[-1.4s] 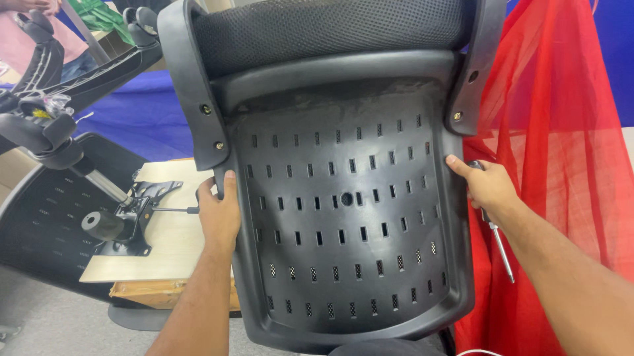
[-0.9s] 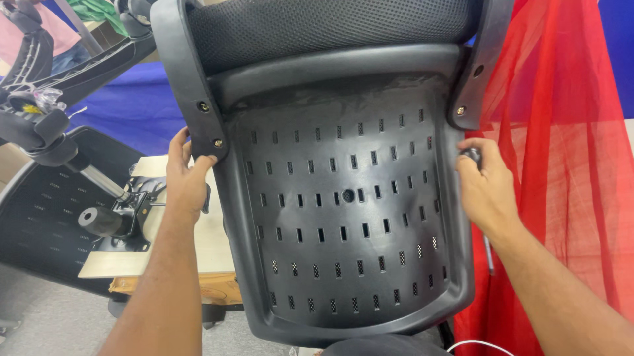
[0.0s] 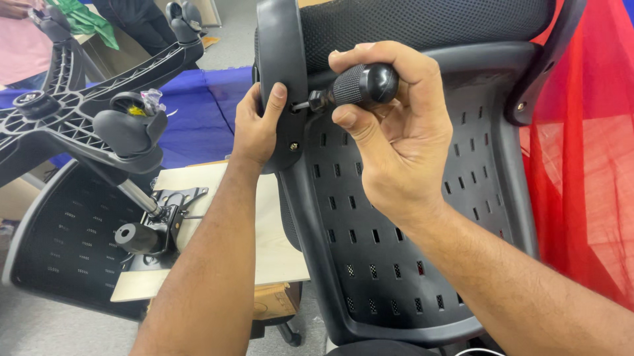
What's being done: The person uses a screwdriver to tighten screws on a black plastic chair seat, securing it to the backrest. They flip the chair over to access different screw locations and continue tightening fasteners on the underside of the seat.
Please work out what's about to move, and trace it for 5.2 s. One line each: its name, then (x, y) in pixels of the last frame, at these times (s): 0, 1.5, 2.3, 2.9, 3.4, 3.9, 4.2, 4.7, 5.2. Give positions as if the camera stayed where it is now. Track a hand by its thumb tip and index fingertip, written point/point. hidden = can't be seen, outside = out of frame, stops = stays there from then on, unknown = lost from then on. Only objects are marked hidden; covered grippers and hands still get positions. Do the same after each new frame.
black-handled screwdriver: (342, 93) (331, 94) (329, 93) (331, 91) (332, 80) (326, 93) (326, 93) (333, 146) (430, 65)
black mesh chair seat with armrests: (411, 22) (414, 17) (417, 16) (429, 14) (428, 17) (424, 16) (425, 22) (416, 25) (406, 28)
right hand: (335, 113)/(364, 62) (319, 118)/(355, 64) (338, 109)/(359, 53) (339, 102)/(351, 54) (339, 101)/(362, 42) (320, 108)/(340, 57) (322, 110)/(346, 49) (336, 155)/(350, 122) (384, 70)/(409, 50)

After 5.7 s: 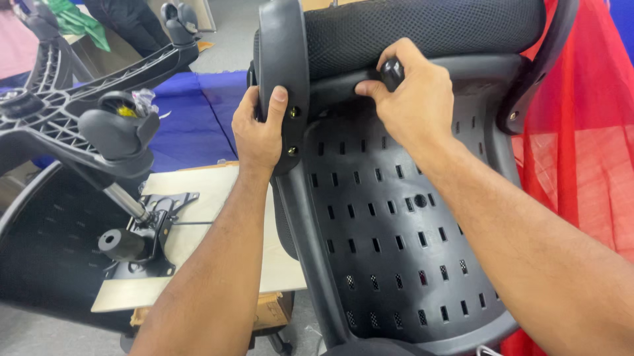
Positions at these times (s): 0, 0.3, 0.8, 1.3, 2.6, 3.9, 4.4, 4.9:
black-handled screwdriver: (392, 73) (387, 87) (392, 79) (546, 187) (545, 219) (571, 122) (539, 202) (537, 209)
black slotted plastic chair backrest: (420, 201) (424, 203) (431, 204) (424, 203) (412, 196) (403, 182) (413, 190) (413, 202)
black mesh chair seat with armrests: (416, 26) (411, 27) (410, 32) (398, 49) (398, 49) (282, 116) (282, 121) (283, 122)
left hand: (282, 87)/(278, 95) (279, 88)/(276, 87) (282, 86)/(278, 94) (292, 223)/(275, 220) (300, 178)/(280, 184) (298, 148)/(259, 120) (303, 154)/(260, 117) (282, 147)/(239, 132)
right hand: (356, 81)/(385, 63) (358, 86)/(388, 76) (359, 94)/(382, 82) (510, 181)/(535, 181) (498, 162)/(517, 189) (562, 86)/(569, 85) (492, 161)/(499, 167) (492, 163)/(502, 178)

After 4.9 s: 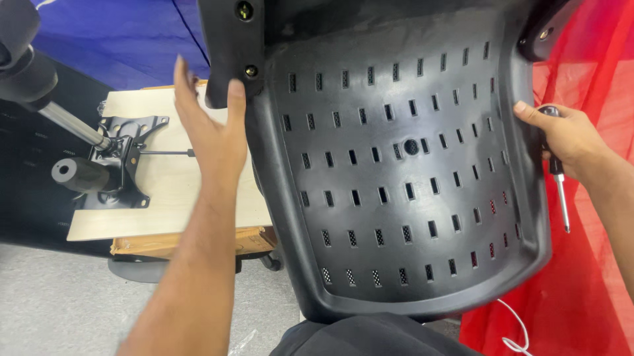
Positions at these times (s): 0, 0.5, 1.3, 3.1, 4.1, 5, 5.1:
black-handled screwdriver: (557, 168) (547, 198) (532, 217) hidden (516, 238) (529, 243) (530, 234)
black slotted plastic chair backrest: (411, 147) (396, 159) (360, 176) (374, 178) (377, 183) (375, 188) (371, 185)
black mesh chair seat with armrests: (233, 35) (233, 35) (233, 35) outside outside (313, 43) (314, 46)
left hand: (243, 78)/(178, 52) (259, 141)/(251, 154) (251, 133)/(211, 118) outside outside/(189, 1) outside (154, 5)/outside
right hand: (518, 106)/(525, 125) (510, 131)/(530, 158) (502, 154)/(517, 178) unknown

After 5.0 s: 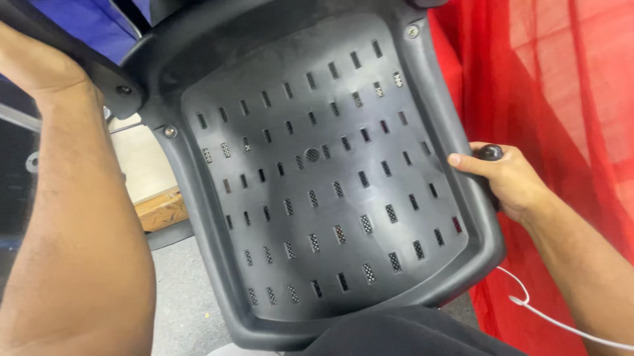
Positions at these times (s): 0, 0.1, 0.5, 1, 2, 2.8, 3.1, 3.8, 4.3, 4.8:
black-handled screwdriver: (490, 173) (489, 164) (497, 182) (514, 224) outside outside outside outside (572, 180) (525, 194)
black slotted plastic chair backrest: (312, 155) (305, 154) (312, 179) (330, 204) (409, 349) outside outside outside outside outside
black mesh chair seat with armrests: (183, 8) (193, 11) (245, 19) (248, 28) outside outside outside outside outside outside
left hand: outside outside (30, 17)/outside (59, 53)/(82, 25) (331, 346)/(315, 347) outside outside outside outside outside/(37, 199)
right hand: (452, 159)/(449, 158) (450, 158)/(444, 159) (456, 182)/(445, 180) (477, 221)/(462, 220) outside outside outside outside (504, 23)/(465, 63) (514, 62)/(458, 89)

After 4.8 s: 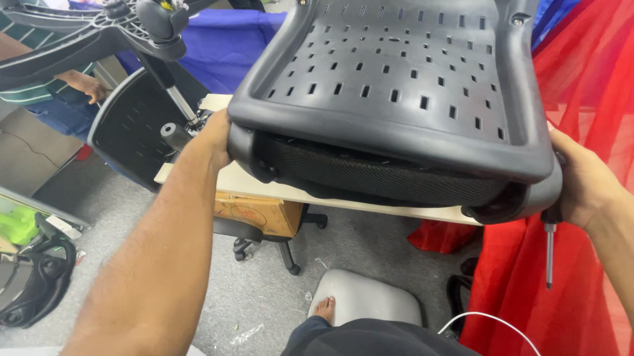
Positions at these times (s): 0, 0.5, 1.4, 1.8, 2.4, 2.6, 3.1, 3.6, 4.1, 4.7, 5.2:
black-handled screwdriver: (551, 220) (548, 261) (532, 271) (527, 273) (500, 331) (500, 320) (504, 320) (514, 322) (509, 326) (470, 314) (460, 311)
black slotted plastic chair backrest: (394, 44) (395, 69) (394, 70) (395, 72) (400, 74) stops
black mesh chair seat with armrests: (386, 173) (381, 209) (361, 200) (357, 207) (356, 221) stops
left hand: (245, 100)/(262, 107) (254, 140)/(266, 142) (248, 131)/(262, 128) (252, 130)/(268, 130) (295, 224)/(299, 227) (395, 262)/(402, 251) (514, 296)/(509, 241) (537, 268)/(527, 262) (525, 267)/(520, 254) (503, 272)/(489, 260) (505, 278)/(484, 283)
right hand: (550, 120)/(516, 141) (543, 161)/(514, 176) (548, 180)/(524, 188) (546, 190)/(524, 203) (513, 280)/(512, 276) (511, 272)/(508, 267) (521, 268)/(511, 260) (531, 271)/(518, 263) (519, 273)/(513, 261) (498, 270)/(491, 257) (495, 272)/(485, 262)

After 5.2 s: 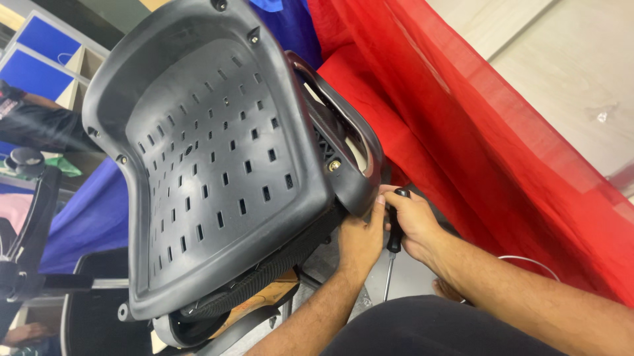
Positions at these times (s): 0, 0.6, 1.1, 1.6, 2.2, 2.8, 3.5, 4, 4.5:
black-handled screwdriver: (394, 241) (410, 229) (420, 225) (431, 219) (414, 208) (404, 210) (399, 219) (413, 211) (374, 121)
small brass screw: hidden hidden hidden (419, 181) hidden hidden hidden hidden (325, 108)
left hand: (383, 199)/(386, 209) (397, 188)/(393, 192) (403, 197)/(397, 190) (375, 183)/(365, 182) (376, 181)/(366, 181) (379, 183)/(369, 184) (389, 181)/(378, 182) (395, 195)/(391, 196) (299, 190)/(319, 170)
right hand: (386, 193)/(377, 191) (395, 180)/(391, 187) (405, 180)/(407, 185) (420, 184)/(419, 180) (397, 170)/(394, 172) (394, 165)/(390, 170) (391, 179)/(388, 178) (399, 176)/(399, 179) (334, 104)/(336, 99)

